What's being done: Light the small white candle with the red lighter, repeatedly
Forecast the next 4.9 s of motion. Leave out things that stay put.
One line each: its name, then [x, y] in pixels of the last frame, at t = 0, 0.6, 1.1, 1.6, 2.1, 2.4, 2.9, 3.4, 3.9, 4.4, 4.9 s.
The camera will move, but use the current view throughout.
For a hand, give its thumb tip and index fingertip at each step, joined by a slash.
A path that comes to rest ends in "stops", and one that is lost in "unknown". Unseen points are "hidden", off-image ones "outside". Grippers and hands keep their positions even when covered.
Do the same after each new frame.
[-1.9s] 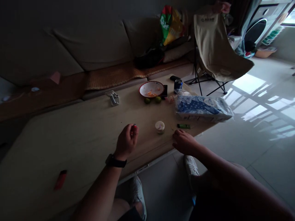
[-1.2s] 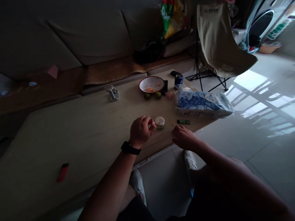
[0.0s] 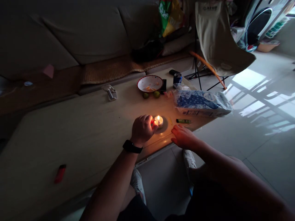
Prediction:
red lighter with metal top: [153, 122] [132, 118] [133, 120] [134, 120] [134, 120] [135, 120] [135, 120] [147, 122] [153, 121] [151, 121] [131, 117]
left hand: [156, 122]/[152, 124] [133, 119]/[135, 124] [133, 121]/[136, 124] [134, 121]/[137, 125] [135, 121]/[137, 125] [135, 121]/[137, 125] [137, 122]/[137, 126] [151, 122]/[148, 125] [156, 123]/[152, 125] [155, 123]/[152, 124] [133, 119]/[134, 123]

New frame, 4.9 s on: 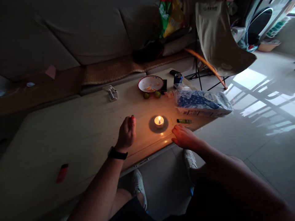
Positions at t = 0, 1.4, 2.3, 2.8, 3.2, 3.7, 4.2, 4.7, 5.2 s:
red lighter with metal top: [132, 117] [132, 119] [137, 120] [150, 121] [152, 121] [152, 122] [139, 115] [128, 119] [130, 120]
left hand: [134, 119]/[135, 123] [133, 121]/[134, 124] [140, 122]/[139, 124] [154, 122]/[150, 125] [155, 122]/[152, 124] [155, 123]/[153, 125] [141, 116]/[142, 120] [130, 120]/[131, 125] [131, 121]/[133, 125]

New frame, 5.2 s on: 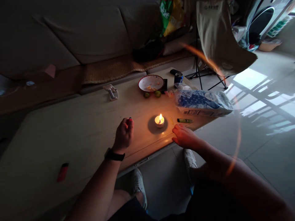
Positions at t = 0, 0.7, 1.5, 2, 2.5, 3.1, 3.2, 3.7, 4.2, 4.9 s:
red lighter with metal top: [130, 120] [132, 121] [141, 121] [151, 121] [154, 121] [152, 119] [148, 117] [133, 118] stops
left hand: [132, 121]/[133, 125] [134, 121]/[133, 126] [145, 122]/[142, 124] [154, 122]/[151, 124] [156, 122]/[154, 123] [155, 121]/[152, 122] [151, 118]/[149, 120] [134, 119]/[135, 123] [134, 120]/[134, 125] [135, 121]/[134, 126]

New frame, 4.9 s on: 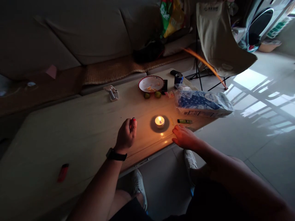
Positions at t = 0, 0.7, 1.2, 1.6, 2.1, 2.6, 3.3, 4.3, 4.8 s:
red lighter with metal top: [134, 120] [134, 120] [147, 122] [153, 122] [155, 122] [142, 117] [135, 119] [137, 120] [138, 120]
left hand: [135, 121]/[134, 126] [136, 122]/[135, 126] [151, 123]/[148, 125] [155, 123]/[153, 125] [157, 123]/[154, 125] [144, 119]/[145, 120] [136, 121]/[136, 124] [138, 122]/[138, 125] [140, 122]/[139, 123]

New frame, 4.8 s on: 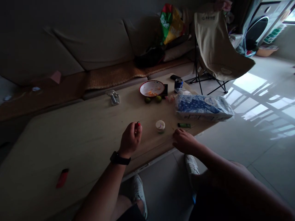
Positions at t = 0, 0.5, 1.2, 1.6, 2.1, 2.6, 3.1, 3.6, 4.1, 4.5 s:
red lighter with metal top: [138, 124] [139, 124] [150, 125] [155, 126] [152, 124] [131, 123] [131, 125] [133, 124] [139, 125] [150, 126]
left hand: [140, 126]/[140, 127] [142, 126]/[140, 128] [152, 126]/[150, 129] [157, 127]/[155, 128] [155, 125]/[152, 126] [132, 125]/[133, 129] [133, 126]/[133, 131] [135, 127]/[134, 131] [143, 127]/[141, 129] [153, 127]/[150, 130]

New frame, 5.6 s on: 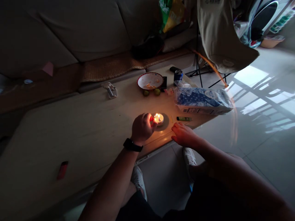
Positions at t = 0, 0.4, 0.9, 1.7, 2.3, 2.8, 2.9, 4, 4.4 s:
red lighter with metal top: [152, 119] [137, 115] [132, 116] [133, 116] [133, 116] [136, 118] [141, 119] [154, 119] [150, 117]
left hand: [155, 120]/[152, 122] [139, 117]/[139, 120] [133, 118]/[132, 123] [134, 119]/[133, 123] [135, 118]/[134, 122] [139, 120]/[138, 123] [144, 120]/[142, 122] [156, 120]/[153, 122] [152, 117]/[151, 119]

